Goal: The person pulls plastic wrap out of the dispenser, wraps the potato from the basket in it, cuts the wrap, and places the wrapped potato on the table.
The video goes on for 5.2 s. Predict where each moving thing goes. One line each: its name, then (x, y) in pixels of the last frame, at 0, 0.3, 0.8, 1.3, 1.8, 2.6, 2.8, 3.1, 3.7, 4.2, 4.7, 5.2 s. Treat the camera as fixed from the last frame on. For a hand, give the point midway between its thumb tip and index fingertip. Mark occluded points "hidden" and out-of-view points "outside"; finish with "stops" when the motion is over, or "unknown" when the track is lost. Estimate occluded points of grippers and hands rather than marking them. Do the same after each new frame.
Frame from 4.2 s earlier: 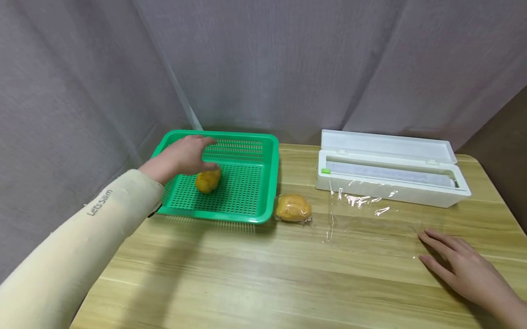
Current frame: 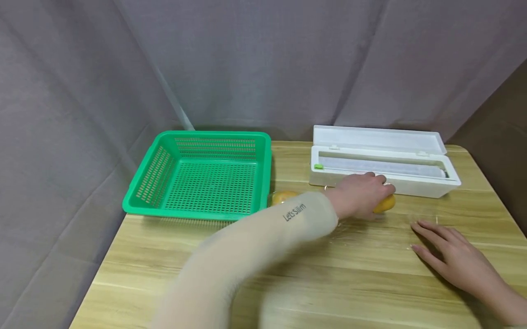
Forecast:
yellow potato: hidden (386, 205) (385, 208) (382, 210) (383, 213) (385, 226) (385, 226) (385, 226) (385, 226) (385, 226) (379, 212) (376, 204)
clear plastic wrap sheet: (380, 218) (380, 218) (380, 218) (380, 218) (380, 218) (380, 218) (380, 218) (381, 215) (382, 216) (382, 216) (383, 208) (382, 203)

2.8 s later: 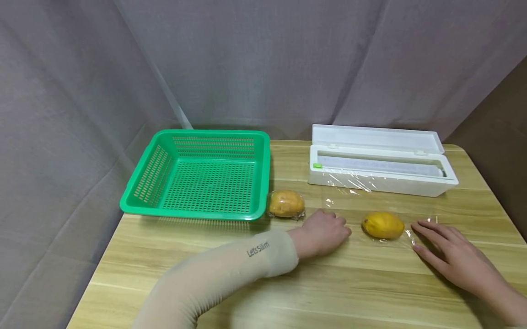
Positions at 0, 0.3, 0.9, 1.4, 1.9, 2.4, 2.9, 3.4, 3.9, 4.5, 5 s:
yellow potato: (384, 225) (384, 225) (384, 225) (384, 225) (378, 211) (375, 203) (375, 201) (376, 201) (376, 200) stops
clear plastic wrap sheet: (379, 215) (379, 214) (381, 215) (381, 215) (382, 207) (380, 202) (380, 201) (381, 202) (380, 201) (379, 199) (376, 197)
left hand: (349, 235) (348, 234) (350, 233) (351, 230) (350, 220) (347, 205) (345, 194) (380, 214) (376, 204) stops
right hand: (420, 233) (424, 233) (427, 246) (420, 250) (430, 236) (429, 215) (426, 204) (426, 202) (424, 201) (424, 192) (391, 202)

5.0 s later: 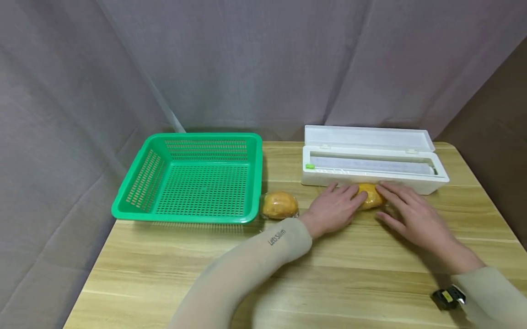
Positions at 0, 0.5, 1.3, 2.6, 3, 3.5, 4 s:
yellow potato: (366, 196) (367, 196) (375, 197) (375, 190) (376, 189) (375, 186) (374, 184)
clear plastic wrap sheet: (368, 196) (368, 196) (375, 197) (377, 191) (377, 189) (376, 186) (375, 184)
left hand: (367, 201) (368, 199) (373, 196) (374, 189) stops
right hand: (384, 201) (382, 197) (386, 192) (389, 193) (389, 191) (389, 188) (390, 187)

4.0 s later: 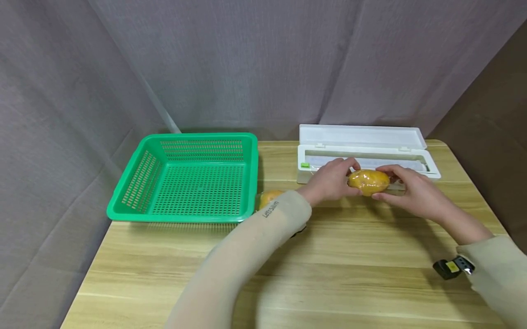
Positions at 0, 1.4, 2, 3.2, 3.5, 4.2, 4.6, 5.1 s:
yellow potato: (368, 182) (369, 176) (370, 175) (370, 168) (368, 167) (371, 164) stops
clear plastic wrap sheet: (369, 182) (372, 177) (374, 175) (371, 170) (370, 169) (372, 166) stops
left hand: (368, 182) (370, 172) (371, 177) (372, 168) (372, 167) (368, 167) stops
right hand: (383, 184) (384, 179) (383, 178) (385, 172) (383, 171) (384, 165) stops

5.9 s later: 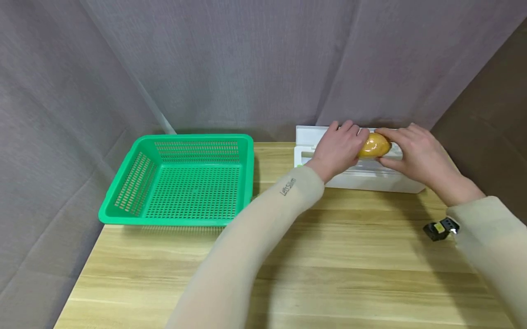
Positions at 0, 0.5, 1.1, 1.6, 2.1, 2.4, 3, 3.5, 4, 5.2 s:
yellow potato: (373, 145) (378, 132) (388, 127) (394, 155) (383, 198) (373, 208) (363, 209) (361, 209) stops
clear plastic wrap sheet: (373, 149) (378, 137) (388, 133) (395, 157) (384, 196) (374, 203) (365, 203) (363, 205) stops
left hand: (367, 145) (371, 130) (380, 126) (384, 150) (377, 190) (372, 205) (366, 208) (369, 210) (365, 207) (357, 204)
right hand: (386, 148) (391, 137) (401, 132) (406, 156) (396, 196) (386, 206) (375, 208) stops

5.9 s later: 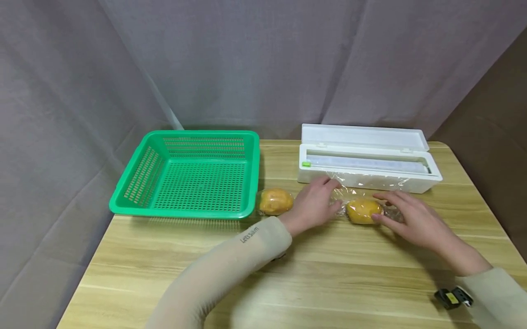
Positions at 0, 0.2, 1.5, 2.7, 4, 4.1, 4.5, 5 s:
small green cutter slider: (306, 164) (306, 164) (306, 164) (309, 164) (318, 165) (326, 166) (388, 170) (435, 175)
left hand: (348, 193) (344, 187) (317, 163) (316, 165) stops
right hand: (381, 206) (381, 206) (351, 175) (317, 165) (330, 165) (337, 165) (395, 170) (440, 172)

